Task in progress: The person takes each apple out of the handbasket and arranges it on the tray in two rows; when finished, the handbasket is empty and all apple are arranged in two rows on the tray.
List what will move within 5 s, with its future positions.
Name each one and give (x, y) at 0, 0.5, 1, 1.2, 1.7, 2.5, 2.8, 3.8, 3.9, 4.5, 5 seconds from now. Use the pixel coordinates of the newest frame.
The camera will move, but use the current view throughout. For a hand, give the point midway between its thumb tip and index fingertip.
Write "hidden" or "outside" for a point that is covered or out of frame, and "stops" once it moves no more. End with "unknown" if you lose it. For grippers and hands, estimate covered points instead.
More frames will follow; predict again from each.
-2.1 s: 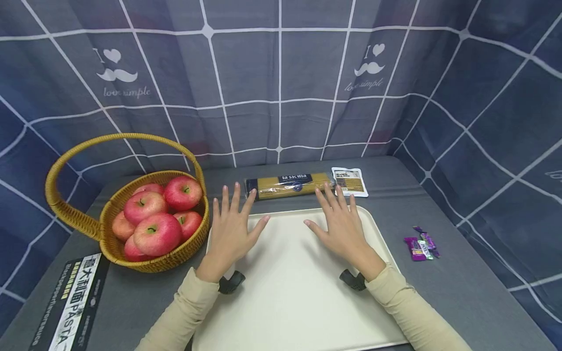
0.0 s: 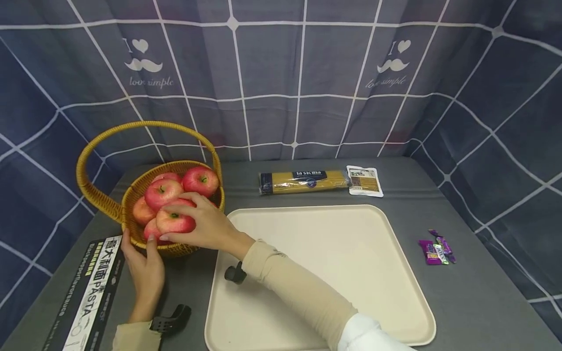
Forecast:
red apple: (176, 218) (231, 212) (238, 220) (238, 221) (231, 221) stops
red apple: (200, 182) (200, 182) (200, 182) (200, 182) (200, 182) (196, 186) (202, 190) (285, 220) stops
right hand: (161, 226) (218, 213) (227, 219) (225, 206) (181, 176) (190, 186) (192, 189) (275, 223) (275, 224) (259, 212) (173, 194)

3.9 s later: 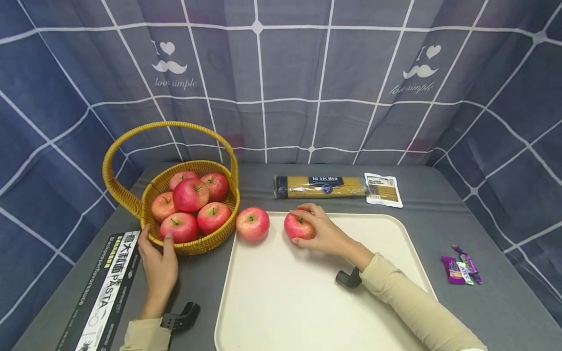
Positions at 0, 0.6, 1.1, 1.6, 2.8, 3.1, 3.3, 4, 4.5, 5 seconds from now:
red apple: (191, 195) (191, 195) (191, 195) (187, 196) (335, 217) (350, 226) (347, 231) stops
right hand: (289, 229) (274, 216) (192, 194) (184, 193) (329, 219) (345, 228) (342, 233) (337, 220) (266, 204) (199, 211)

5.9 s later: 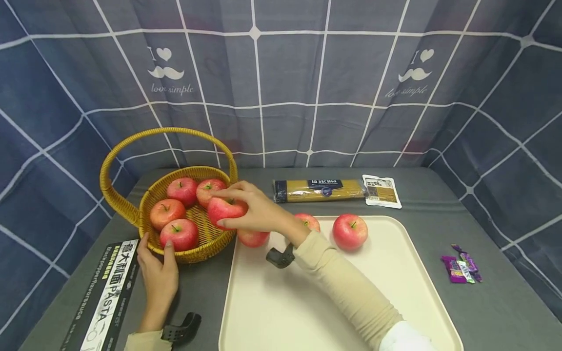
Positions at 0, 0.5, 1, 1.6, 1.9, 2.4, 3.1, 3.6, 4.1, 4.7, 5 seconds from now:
red apple: (226, 212) (357, 204) (398, 233) stops
red apple: (179, 236) (179, 236) (179, 236) (179, 236) (179, 236) (176, 235) (201, 221) (242, 301) stops
right hand: (214, 210) (346, 205) (388, 233) (312, 205) (230, 213) (168, 229) (189, 223) (232, 307) (232, 300) (199, 188) (193, 176)

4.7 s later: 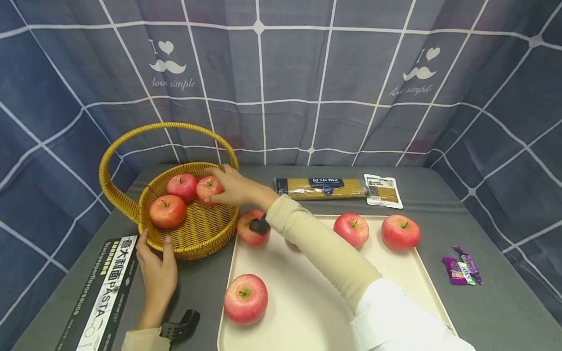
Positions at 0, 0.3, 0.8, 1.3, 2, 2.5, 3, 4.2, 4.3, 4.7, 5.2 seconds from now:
red apple: (210, 190) (210, 193) (204, 195) (204, 213) (270, 237) (311, 299) (312, 306) stops
right hand: (200, 185) (194, 172) (194, 192) (187, 204) (257, 241) (300, 307) (302, 312) (175, 186) (168, 188) (166, 194) (159, 205)

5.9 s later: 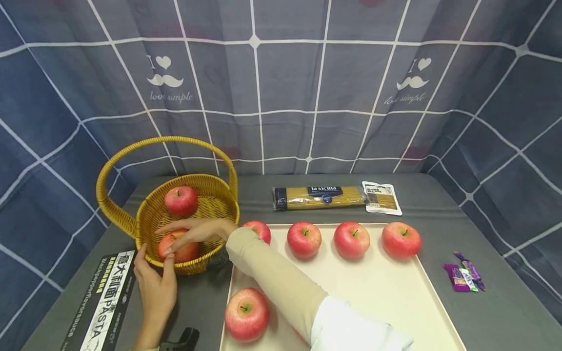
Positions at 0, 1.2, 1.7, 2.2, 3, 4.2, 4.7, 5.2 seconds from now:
orange-red apple: (178, 247) (362, 285) (374, 316) (374, 320) (376, 309) stops
red apple: (181, 202) (181, 202) (181, 202) (181, 202) (181, 202) (181, 202) (181, 202) (178, 224)
right hand: (158, 246) (357, 289) (368, 321) (366, 325) (368, 281) (179, 171) (186, 170) unknown

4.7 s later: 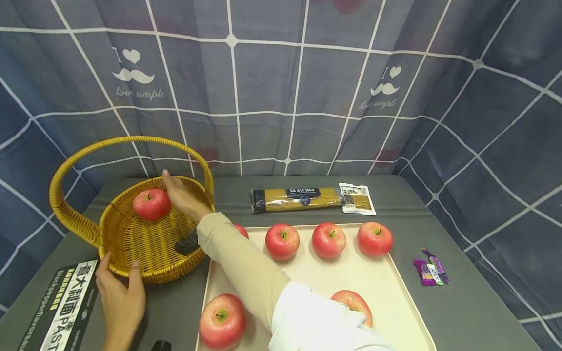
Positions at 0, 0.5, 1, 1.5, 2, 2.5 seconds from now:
red apple: (152, 205) (149, 230) (145, 257) (166, 251) (247, 233) (384, 276)

